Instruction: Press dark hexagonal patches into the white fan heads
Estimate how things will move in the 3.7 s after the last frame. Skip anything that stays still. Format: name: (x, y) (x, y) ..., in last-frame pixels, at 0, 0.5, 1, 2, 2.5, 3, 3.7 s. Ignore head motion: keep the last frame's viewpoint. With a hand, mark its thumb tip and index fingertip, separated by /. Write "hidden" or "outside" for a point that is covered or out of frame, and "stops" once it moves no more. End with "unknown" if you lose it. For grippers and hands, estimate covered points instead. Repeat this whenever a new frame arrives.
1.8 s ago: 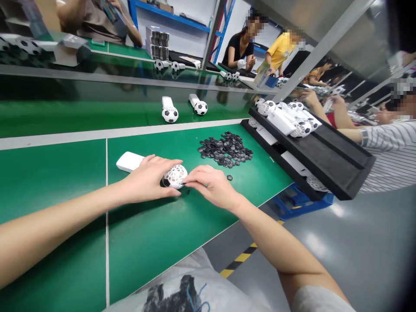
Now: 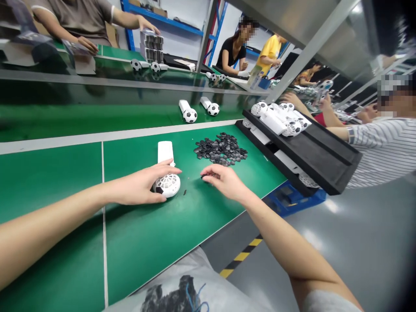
white handheld fan: (167, 173) (167, 172) (167, 171) (150, 176) stops
dark hexagonal patch: (202, 177) (174, 191) (172, 190) hidden hidden hidden hidden
dark hexagonal patch: hidden hidden hidden (201, 175) (154, 181) (151, 179) (144, 188)
left hand: (164, 197)/(179, 172) (166, 199)/(181, 179) (172, 194)/(179, 174) (134, 196)/(149, 173) (129, 197)/(144, 173) (126, 197)/(145, 173) (131, 196)/(145, 173)
right hand: (203, 178)/(201, 176) (180, 189)/(174, 195) (169, 192)/(174, 173) (206, 178)/(198, 177) (157, 181)/(152, 184) (153, 177)/(151, 178) (147, 191)/(144, 192)

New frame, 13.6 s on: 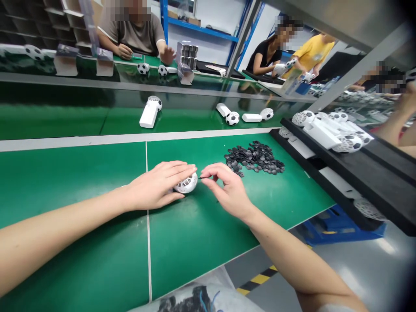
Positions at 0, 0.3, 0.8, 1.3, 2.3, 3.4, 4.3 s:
white handheld fan: (179, 183) (181, 184) (176, 179) (180, 181) (178, 179) (179, 178) (187, 177)
dark hexagonal patch: (200, 178) (194, 186) (186, 187) (185, 188) hidden hidden hidden
dark hexagonal patch: hidden hidden hidden hidden (207, 186) (196, 192) hidden
left hand: (182, 196)/(199, 173) (177, 198)/(199, 170) (189, 192)/(188, 164) (188, 192)/(190, 167) (198, 196)/(202, 171) (198, 197)/(195, 176) (201, 202)/(201, 179)
right hand: (204, 179)/(201, 180) (197, 188)/(195, 187) (188, 188)/(188, 185) (187, 191)/(191, 169) (210, 186)/(206, 187) (197, 192)/(200, 186) (226, 170)/(226, 172)

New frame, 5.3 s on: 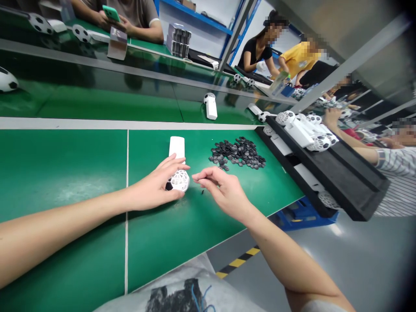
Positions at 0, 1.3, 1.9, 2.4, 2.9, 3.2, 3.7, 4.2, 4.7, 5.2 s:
white handheld fan: (177, 166) (183, 165) (178, 165) (171, 168) (168, 165) (171, 163) (164, 95) (158, 98) (184, 100) (184, 100)
dark hexagonal patch: hidden (210, 158) (206, 162) (174, 180) (169, 178) (166, 177) hidden hidden hidden hidden
left hand: (182, 193)/(190, 170) (180, 191)/(189, 176) (174, 187)/(180, 167) (156, 186)/(173, 167) (169, 183)/(171, 169) (165, 180)/(171, 169) (162, 117)/(159, 107) (168, 118)/(156, 99) stops
right hand: (200, 181)/(196, 181) (211, 159)/(209, 159) (207, 164)/(204, 162) (179, 182)/(175, 181) (171, 179)/(170, 182) (165, 178)/(171, 178) (226, 164)/(229, 160) (227, 166)/(228, 164) (237, 160)/(238, 155) (231, 163)/(227, 161)

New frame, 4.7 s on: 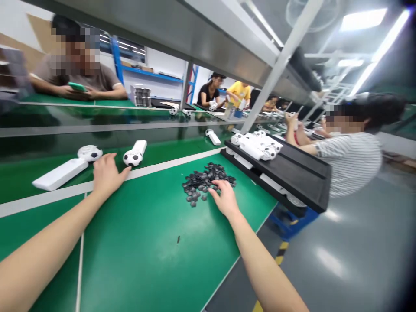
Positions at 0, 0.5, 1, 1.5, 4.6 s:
left hand: (130, 165)/(116, 154) (130, 167)/(118, 155) (130, 168)/(119, 155) (132, 168)/(122, 156) (93, 273)/(101, 242)
right hand: (208, 189)/(209, 183) (203, 194)/(199, 193) (207, 190)/(205, 188) (207, 192)/(206, 191) (206, 188)/(206, 186)

